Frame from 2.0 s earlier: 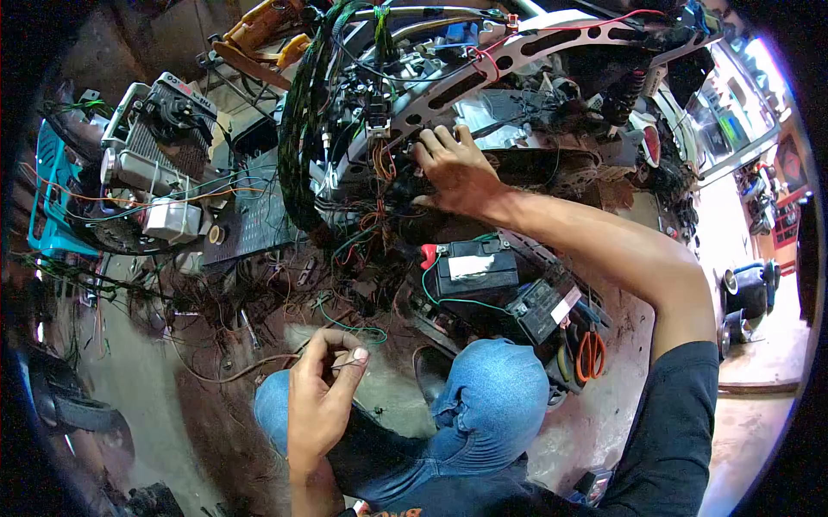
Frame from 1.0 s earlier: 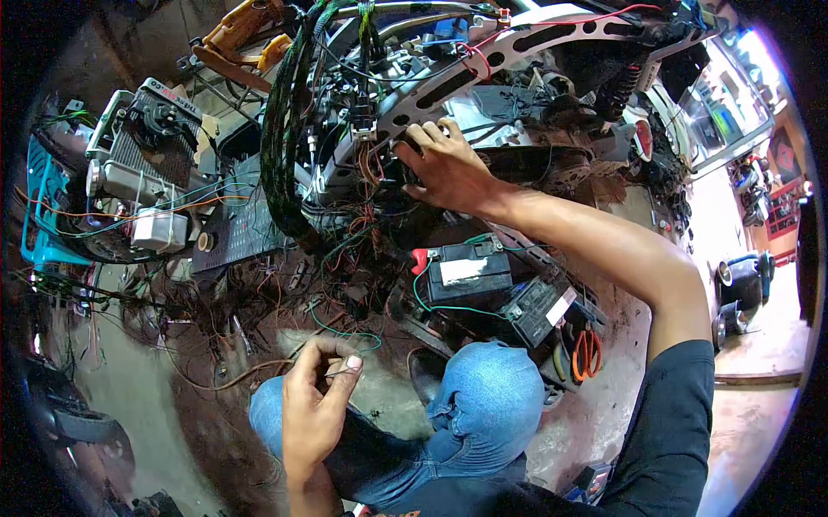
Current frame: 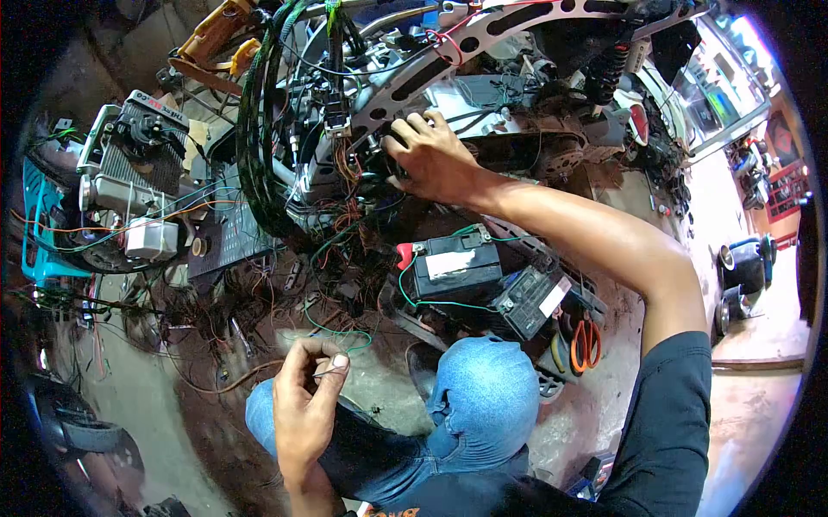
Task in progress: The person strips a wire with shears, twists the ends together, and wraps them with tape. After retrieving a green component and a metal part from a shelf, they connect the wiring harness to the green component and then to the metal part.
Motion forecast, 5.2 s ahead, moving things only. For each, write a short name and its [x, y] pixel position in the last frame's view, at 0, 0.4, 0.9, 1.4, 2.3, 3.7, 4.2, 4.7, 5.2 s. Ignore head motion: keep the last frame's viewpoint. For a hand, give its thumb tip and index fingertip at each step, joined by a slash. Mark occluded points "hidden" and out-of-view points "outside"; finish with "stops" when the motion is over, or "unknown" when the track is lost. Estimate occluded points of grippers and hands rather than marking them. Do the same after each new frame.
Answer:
thin dark wire with stripped end: [322, 374] [323, 373] [324, 373] [327, 363] [326, 366] [328, 366] [305, 326] [335, 322] [337, 325]
right hand: [399, 177]/[391, 142] [396, 181]/[385, 149] [394, 159]/[376, 153] [395, 167]/[378, 146] [388, 169]/[376, 150] [520, 272]/[516, 254] [340, 332]/[334, 309] [349, 351]/[354, 364] [351, 343]/[356, 353]

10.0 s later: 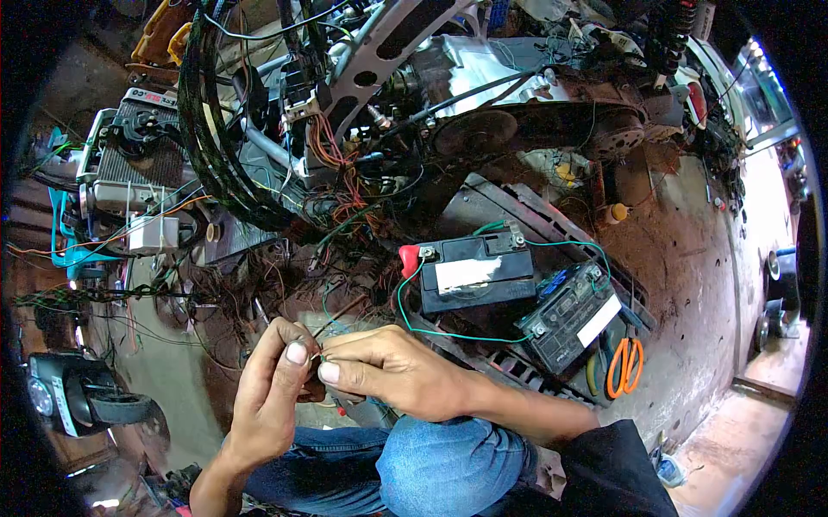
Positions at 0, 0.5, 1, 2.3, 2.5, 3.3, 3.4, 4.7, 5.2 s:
thin dark wire with stripped end: [314, 355] [315, 356] [313, 349] [281, 339] [226, 346] hidden hidden hidden hidden
left hand: [299, 342]/[310, 358] [298, 343]/[310, 357] [304, 335]/[307, 355] [257, 326]/[275, 344] [205, 338]/[218, 344] [278, 388]/[279, 385] [258, 386]/[263, 384] [250, 315]/[242, 298] [251, 356]/[250, 348]
right hand: [322, 373]/[338, 382] [323, 372]/[337, 386] [323, 364]/[329, 378] [328, 366]/[351, 381] [331, 384]/[340, 385] [375, 360]/[355, 364] [374, 395]/[352, 386] [275, 370]/[279, 374] [265, 370]/[260, 343]

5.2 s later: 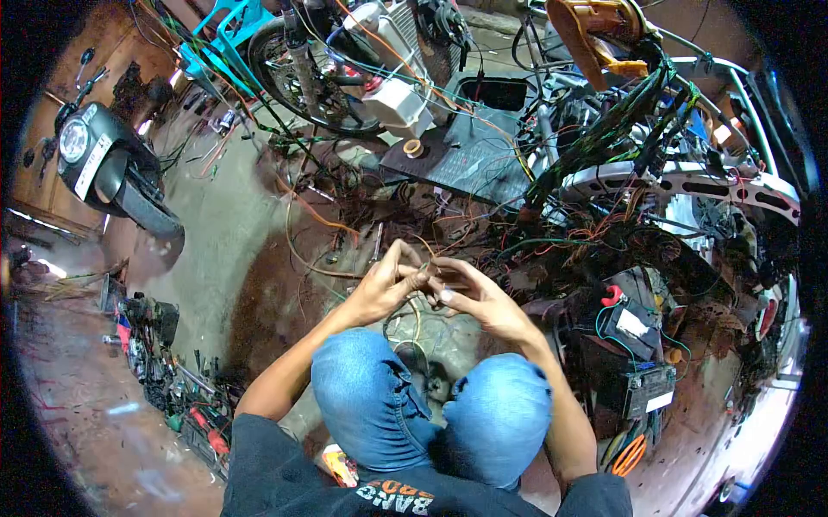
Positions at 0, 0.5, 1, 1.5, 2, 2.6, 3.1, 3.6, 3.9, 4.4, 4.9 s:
thin orange wire: [339, 226] [445, 226] [444, 234] [457, 238] [456, 243] [350, 270] [421, 280] [442, 232] [447, 239] [477, 238] hidden
left hand: [427, 277]/[420, 269] [429, 265]/[423, 264] [426, 268]/[417, 272] [417, 268]/[419, 267] [404, 265]/[413, 280] [429, 280]/[435, 297] [386, 259]/[379, 290] [359, 283]/[354, 283] [355, 302]/[348, 295] [350, 298]/[348, 274] [356, 280]/[357, 258]
right hand: [441, 297]/[434, 271] [429, 274]/[428, 273] [430, 279]/[432, 273] [427, 278]/[420, 277] [435, 293]/[419, 290] [438, 291]/[428, 301] [458, 282]/[463, 302] [436, 310]/[435, 299] [445, 318]/[443, 309] [499, 327]/[473, 317] [568, 406]/[547, 384]

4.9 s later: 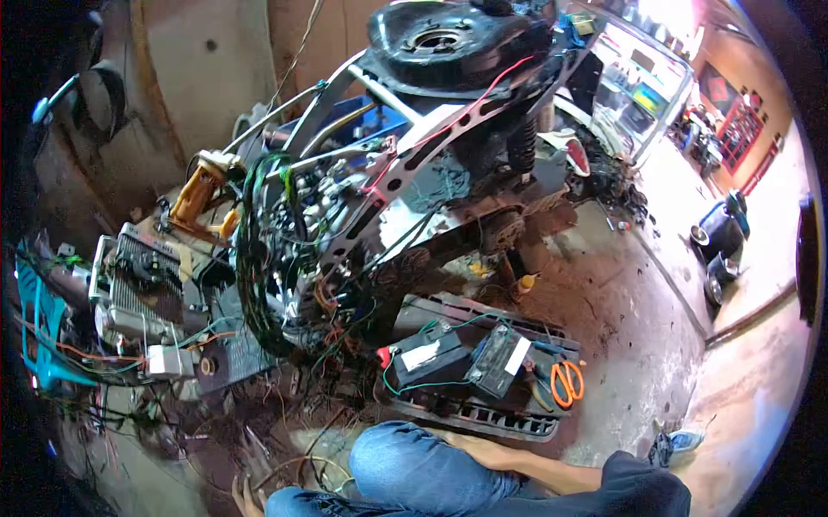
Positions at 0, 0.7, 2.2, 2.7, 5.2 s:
left hand: [259, 483]/[244, 470] [321, 508]/[320, 498] unknown
right hand: [449, 434]/[429, 431] [422, 495]/[402, 482] unknown

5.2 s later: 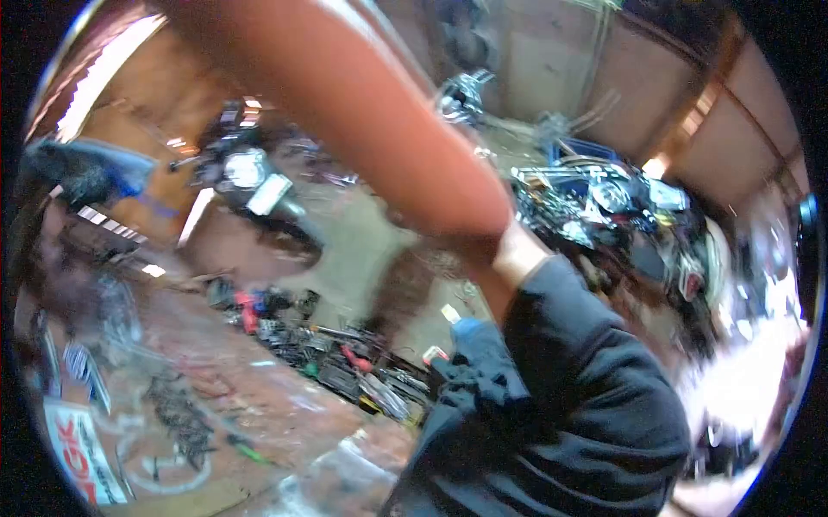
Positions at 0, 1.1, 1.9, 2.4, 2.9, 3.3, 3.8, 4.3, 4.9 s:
green component with black wiring harness: hidden [584, 276] [523, 268] [527, 288] [515, 258] [513, 256] [514, 268] [513, 259] [511, 257]

